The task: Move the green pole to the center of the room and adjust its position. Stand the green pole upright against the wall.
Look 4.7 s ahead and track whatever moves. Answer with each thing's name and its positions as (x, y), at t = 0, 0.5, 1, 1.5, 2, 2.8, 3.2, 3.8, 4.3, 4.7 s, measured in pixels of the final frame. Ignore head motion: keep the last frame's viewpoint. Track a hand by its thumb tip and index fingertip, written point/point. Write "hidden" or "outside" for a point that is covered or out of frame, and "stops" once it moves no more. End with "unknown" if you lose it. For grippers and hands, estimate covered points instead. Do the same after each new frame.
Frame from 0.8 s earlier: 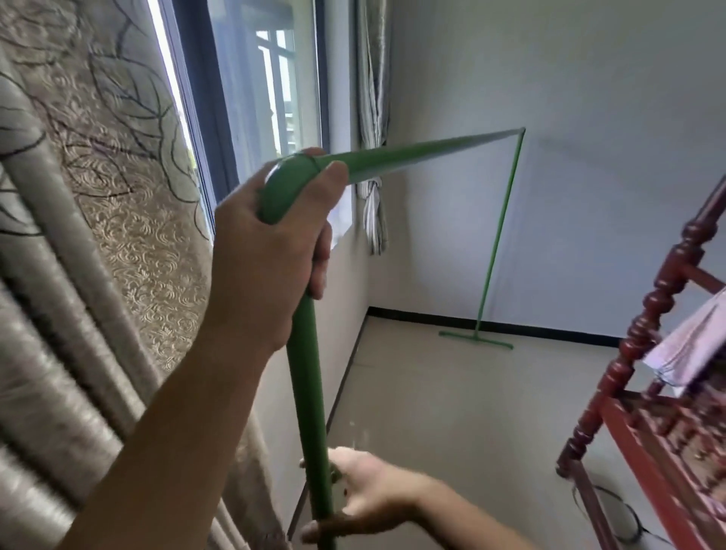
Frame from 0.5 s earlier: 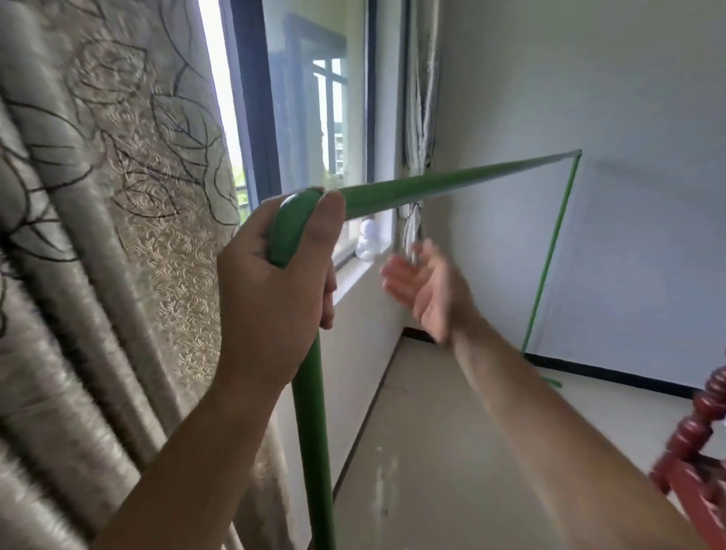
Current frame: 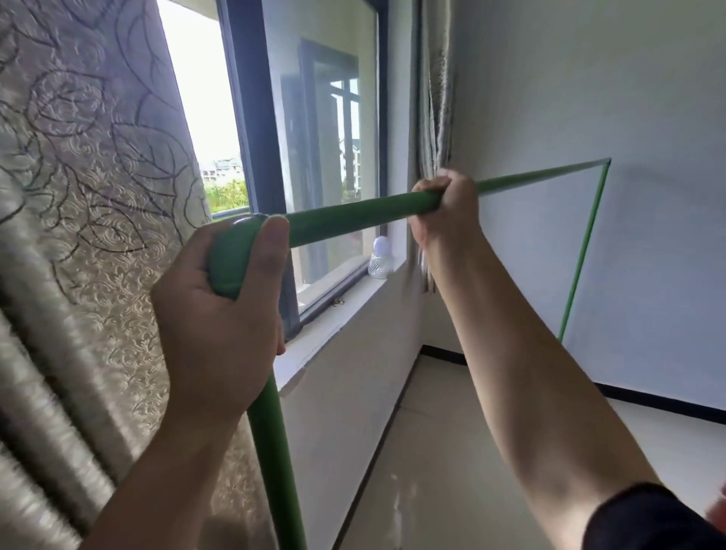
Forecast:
green pipe rack pole: (357, 215) (356, 211) (365, 197) (402, 201) (468, 175) (510, 172) (498, 165) (516, 163) (550, 164) (585, 162)
left hand: (270, 213)/(272, 238) (248, 217)/(259, 224) (328, 204)/(335, 206) (319, 207)/(335, 245) (407, 178)/(406, 212) (471, 171)/(464, 193) (463, 162)/(458, 182) (485, 160)/(484, 173) (521, 162)/(519, 167) (555, 160)/(556, 164)
right hand: (435, 173)/(439, 165) (437, 181)/(450, 184) (459, 216)/(486, 156) (462, 204)/(468, 208) (523, 178)/(534, 186) (548, 173)/(553, 177) (532, 165)/(536, 167) (550, 164)/(549, 164) (581, 165)/(584, 165) (614, 165)/(619, 160)

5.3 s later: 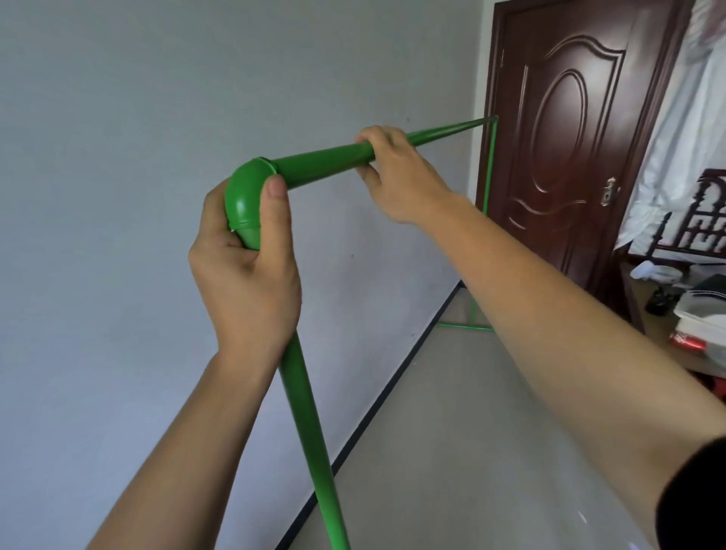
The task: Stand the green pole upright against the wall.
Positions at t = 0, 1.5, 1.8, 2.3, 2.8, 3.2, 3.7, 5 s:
green pipe rack pole: (327, 161) (366, 136) (374, 137) (375, 136) (371, 138) (370, 138) (365, 142) (332, 144)
left hand: (263, 174)/(269, 181) (344, 146)/(341, 142) (353, 148)/(349, 142) (354, 163)/(356, 176) (352, 164)/(351, 179) (352, 171)/(352, 183) (374, 267)/(360, 289) (345, 270)/(334, 293)
right hand: (361, 165)/(361, 147) (389, 162)/(384, 127) (395, 164)/(390, 128) (393, 124)/(394, 127) (377, 135)/(382, 133) (376, 130)/(378, 137) (343, 131)/(355, 140) (314, 139)/(314, 145)

